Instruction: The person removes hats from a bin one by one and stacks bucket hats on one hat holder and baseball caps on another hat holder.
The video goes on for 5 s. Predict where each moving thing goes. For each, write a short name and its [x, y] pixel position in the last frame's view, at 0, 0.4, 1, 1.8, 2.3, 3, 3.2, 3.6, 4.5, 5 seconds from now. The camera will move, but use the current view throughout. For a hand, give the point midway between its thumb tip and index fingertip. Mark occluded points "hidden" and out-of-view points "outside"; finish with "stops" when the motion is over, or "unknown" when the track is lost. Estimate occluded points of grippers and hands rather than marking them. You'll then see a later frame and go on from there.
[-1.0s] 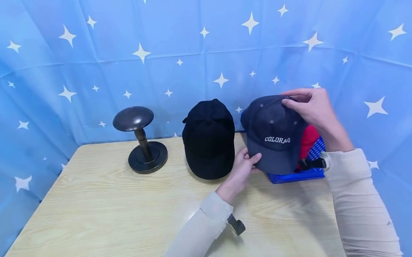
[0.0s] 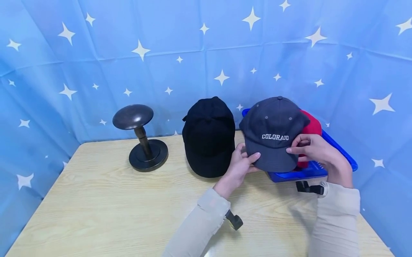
navy Colorado baseball cap: [274, 133] [266, 113] [201, 104] [211, 114] [209, 124] [210, 134] [210, 135] stops
left hand: [262, 149] [247, 136] [195, 123] [196, 132] [197, 139] [199, 148] [199, 151] [199, 154] [196, 153] [195, 154]
right hand: [294, 150] [284, 133] [233, 112] [239, 131] [234, 139] [234, 151] [235, 154] [233, 158] stops

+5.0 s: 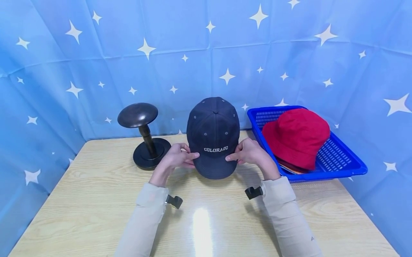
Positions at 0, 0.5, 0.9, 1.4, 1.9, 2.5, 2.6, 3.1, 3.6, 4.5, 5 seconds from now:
red bucket hat: [297, 138] [297, 138] [297, 138] [297, 138] [297, 138] [297, 138] [297, 138] [297, 138] [296, 139] [297, 138] [304, 130]
left hand: [200, 154] [199, 154] [199, 154] [205, 164] [248, 176] [277, 161] [278, 159] stops
right hand: [237, 160] [237, 160] [238, 160] [245, 152] [267, 135] [305, 126] [310, 123] [312, 121] [316, 119] [328, 111] [326, 93]

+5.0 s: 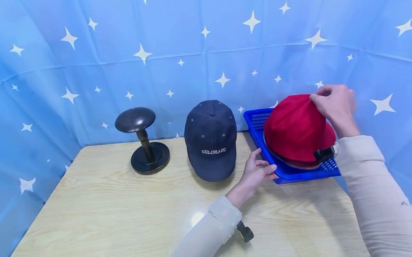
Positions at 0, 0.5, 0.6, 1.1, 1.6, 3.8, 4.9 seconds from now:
red bucket hat: [298, 129] [305, 120] [304, 116] [308, 116] [297, 120] [277, 121] [215, 113]
left hand: [275, 157] [275, 157] [275, 158] [273, 155] [268, 153] [239, 128] [185, 117]
right hand: [319, 94] [332, 84] [336, 79] [338, 71] [331, 85] [311, 122] [253, 112]

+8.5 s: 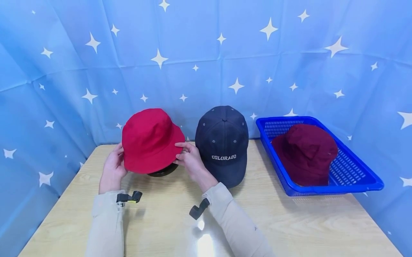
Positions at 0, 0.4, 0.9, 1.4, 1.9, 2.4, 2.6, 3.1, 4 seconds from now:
left hand: [131, 142] [133, 143] [134, 144] [128, 142] [117, 122] [171, 123] [192, 131] [258, 158] [288, 170]
right hand: [180, 150] [180, 153] [182, 154] [181, 149] [188, 132] [243, 122] [267, 122] [318, 129] [325, 146]

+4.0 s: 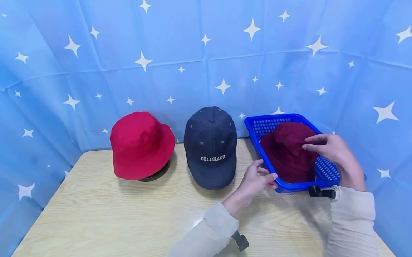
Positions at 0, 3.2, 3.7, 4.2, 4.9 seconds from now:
maroon bucket hat: [290, 151] hidden hidden [309, 140] [287, 151]
left hand: [276, 167] [275, 166] [275, 166] [275, 167] [265, 156]

